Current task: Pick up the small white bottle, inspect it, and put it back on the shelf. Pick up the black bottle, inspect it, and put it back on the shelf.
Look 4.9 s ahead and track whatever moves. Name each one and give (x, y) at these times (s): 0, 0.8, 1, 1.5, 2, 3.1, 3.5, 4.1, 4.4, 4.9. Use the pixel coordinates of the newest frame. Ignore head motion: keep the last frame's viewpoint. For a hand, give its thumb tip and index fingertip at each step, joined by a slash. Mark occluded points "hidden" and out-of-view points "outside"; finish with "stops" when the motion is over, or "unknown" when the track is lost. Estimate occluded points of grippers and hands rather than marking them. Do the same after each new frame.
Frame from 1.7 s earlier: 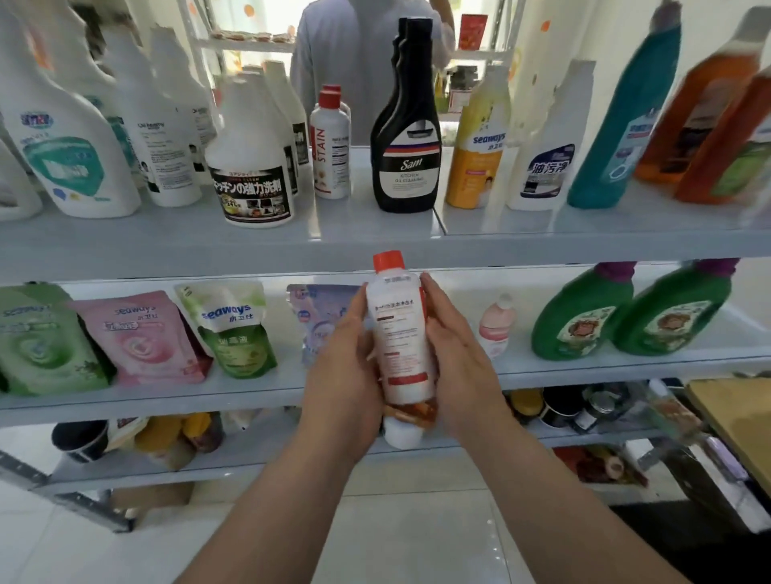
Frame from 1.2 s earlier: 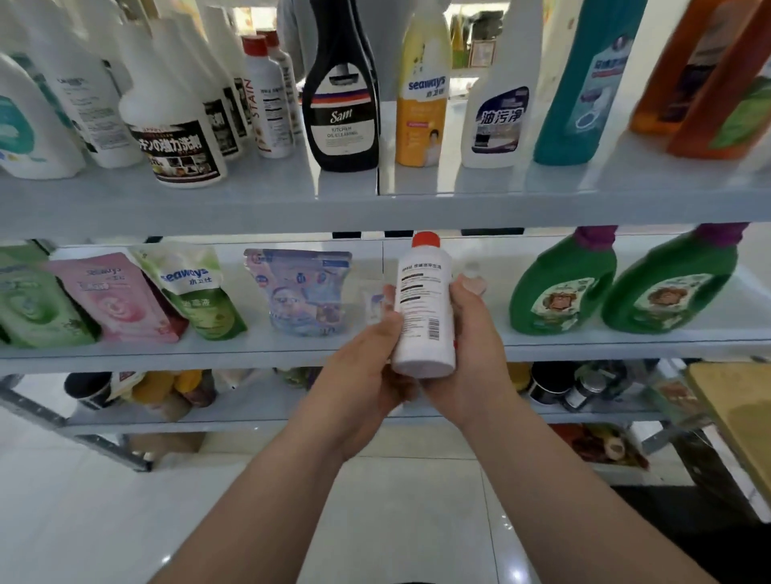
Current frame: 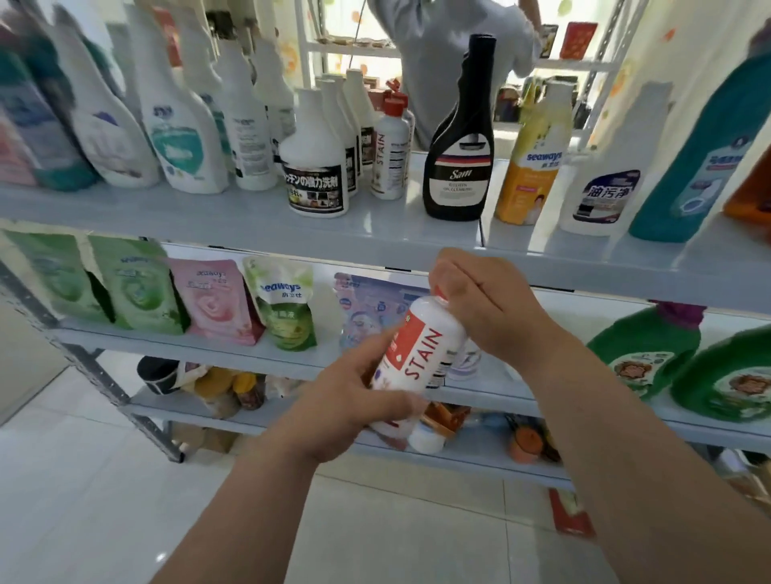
small white bottle with red cap: (416, 359) (348, 194) (369, 173) (384, 176) stops
black Sam cleaner bottle: (461, 150) (461, 150) (461, 150) (461, 150) (461, 150) (461, 150) (466, 153) (480, 233) (440, 311) (405, 404)
left hand: (426, 412)/(423, 331) (321, 219)/(330, 185) (320, 252)/(321, 223) (320, 266)/(322, 230) (321, 266)/(322, 231) (479, 177)/(444, 115) (480, 186)/(452, 164) (488, 242)/(461, 243) (406, 338)/(400, 307) (394, 437)/(348, 353)
right hand: (441, 263)/(445, 297) (341, 233)/(392, 167) (353, 200)/(398, 148) (365, 219)/(402, 189) (365, 207)/(406, 200) (503, 230)/(512, 235) (505, 227)/(510, 229) (509, 243)/(478, 244) (448, 332)/(443, 299) (350, 447)/(368, 364)

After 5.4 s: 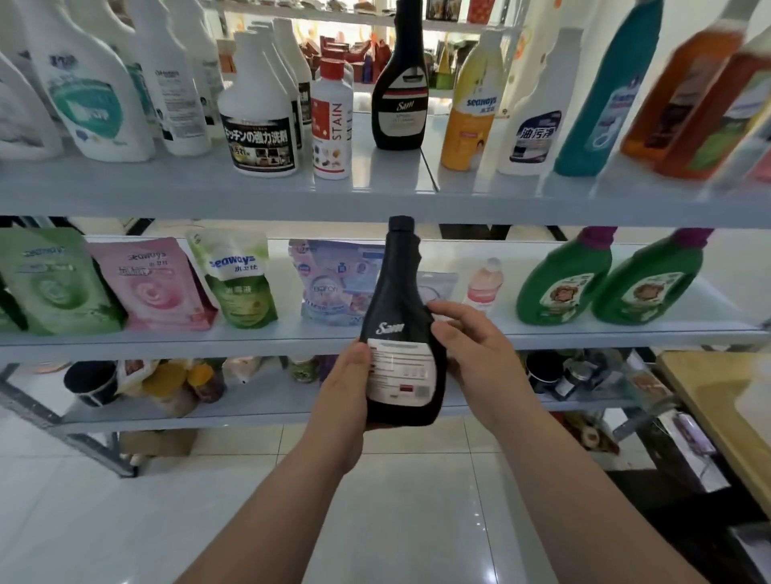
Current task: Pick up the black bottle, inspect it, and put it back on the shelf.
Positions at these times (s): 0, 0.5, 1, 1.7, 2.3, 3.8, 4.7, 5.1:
black Sam cleaner bottle: (401, 337) (478, 333) (448, 326) (412, 336) (294, 398) (484, 108) (482, 112) (452, 113)
black Sam cleaner bottle: (401, 87) (401, 87) (401, 87) (401, 87) (401, 87) (399, 86) (397, 117) (380, 130)
left hand: (370, 344)/(393, 344) (444, 328)/(500, 356) (432, 338)/(475, 351) (401, 390)/(384, 343) (312, 435)/(297, 388) (425, 105)/(385, 41) (409, 139)/(382, 94) (391, 150)/(360, 88)
right hand: (434, 323)/(425, 306) (477, 306)/(472, 296) (483, 280)/(463, 264) (442, 267)/(456, 286) (301, 305)/(301, 277) (476, 130)/(504, 79) (473, 134)/(501, 88) (443, 127)/(473, 84)

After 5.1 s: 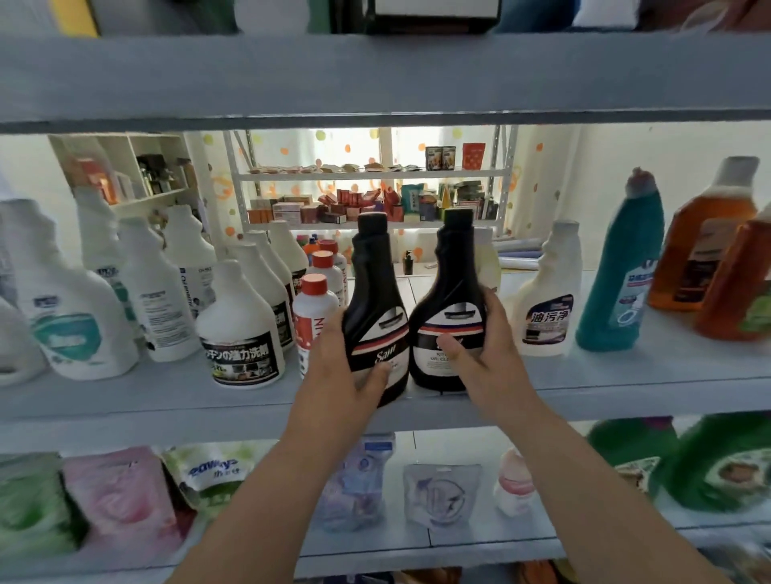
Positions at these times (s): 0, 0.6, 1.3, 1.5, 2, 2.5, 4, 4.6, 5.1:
black Sam cleaner bottle: (449, 315) (398, 289) (388, 272) stops
black Sam cleaner bottle: (375, 323) (344, 333) (343, 334) (344, 331) (373, 556) outside outside outside outside
left hand: (383, 362)/(346, 302) (348, 378)/(322, 333) (345, 378)/(318, 336) (350, 375)/(318, 342) outside/(348, 545) outside outside outside outside
right hand: (440, 333)/(468, 285) (398, 313)/(381, 267) (398, 352)/(385, 311) (396, 384)/(394, 383) (389, 546)/(385, 520) outside outside outside (486, 527)/(509, 577)

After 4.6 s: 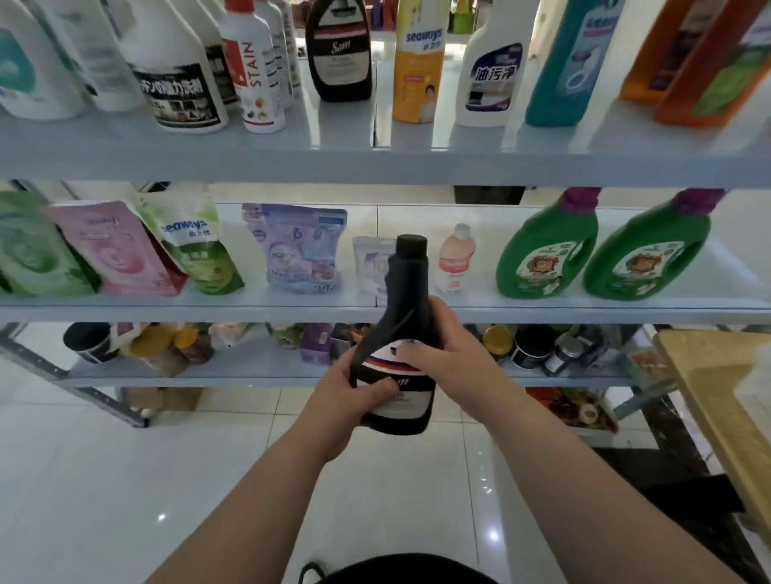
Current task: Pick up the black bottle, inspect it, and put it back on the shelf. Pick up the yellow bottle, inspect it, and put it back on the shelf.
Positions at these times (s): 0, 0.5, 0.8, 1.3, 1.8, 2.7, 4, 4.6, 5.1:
black Sam cleaner bottle: (398, 349) (315, 306) (261, 319) (255, 182) (323, 21) (333, 41) stops
left hand: (405, 391)/(389, 351) (318, 350)/(300, 319) (284, 342)/(271, 303) (231, 227)/(245, 197) (292, 171)/(289, 154) (296, 184)/(290, 144) (321, 166)/(307, 149) (451, 82)/(409, 33) (445, 105)/(405, 58)
right hand: (391, 343)/(396, 311) (376, 218)/(390, 254) (295, 183)/(317, 220) (254, 221)/(277, 185) (317, 68)/(345, 29) (327, 84)/(361, 41) (472, 130)/(485, 144) (477, 135)/(481, 141) (480, 138)/(484, 146)

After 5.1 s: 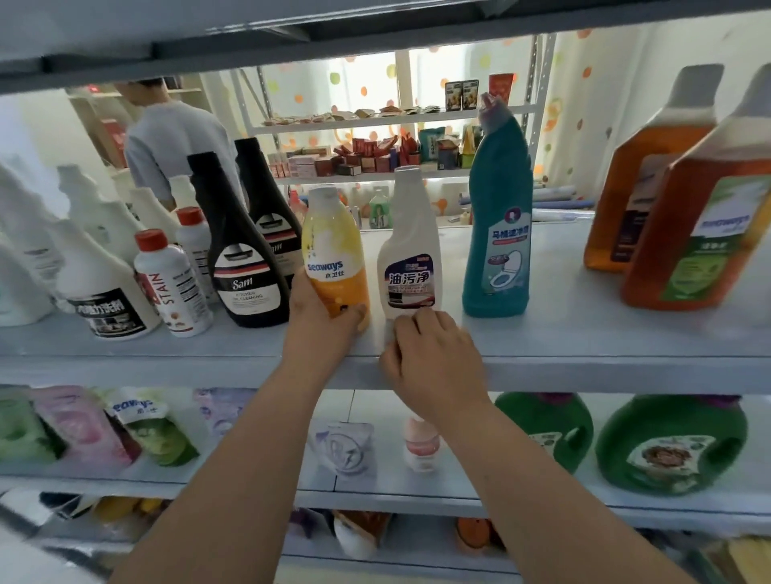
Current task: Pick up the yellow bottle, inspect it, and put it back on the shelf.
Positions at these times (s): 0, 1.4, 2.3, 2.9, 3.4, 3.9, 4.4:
yellow Seaways bottle: (335, 261) outside outside outside outside (175, 499) (309, 303)
left hand: (360, 304)/(318, 263) outside/(187, 574) (309, 580)/outside outside/(265, 582) outside (135, 490)/(190, 467) (229, 328)/(264, 305)
right hand: (397, 340)/(409, 342) outside/(241, 513) (356, 524)/(382, 516) outside/(302, 563) outside (121, 576)/(159, 496) (259, 347)/(309, 297)

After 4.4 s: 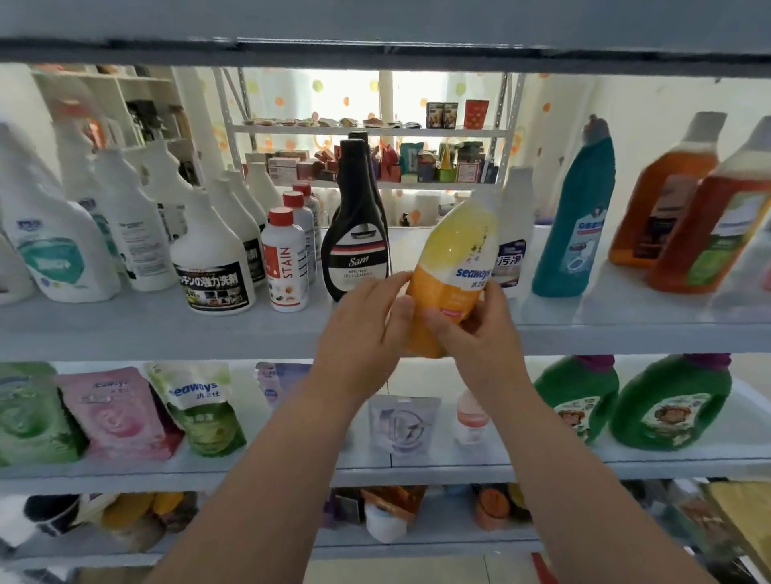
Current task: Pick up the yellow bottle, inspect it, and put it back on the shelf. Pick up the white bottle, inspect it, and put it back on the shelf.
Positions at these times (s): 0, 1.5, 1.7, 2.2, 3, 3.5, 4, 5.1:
yellow Seaways bottle: (454, 275) (425, 239) stops
white degreaser bottle with purple label: (513, 235) (513, 235) (513, 235) (513, 235) (517, 262) (532, 415) (482, 513) (630, 517)
left hand: (405, 291)/(412, 275) (391, 348)/(378, 318) (390, 348)/(378, 317) (512, 295)/(482, 250) (534, 288)/(505, 274) (510, 479)/(470, 386) outside/(477, 518) (624, 536)/(664, 555)
right hand: (423, 309)/(459, 268) (418, 295)/(442, 279) (456, 317)/(456, 324) (535, 306)/(537, 309) (552, 312)/(540, 313) (513, 450)/(512, 399) (482, 507)/(478, 463) (646, 454)/(602, 463)

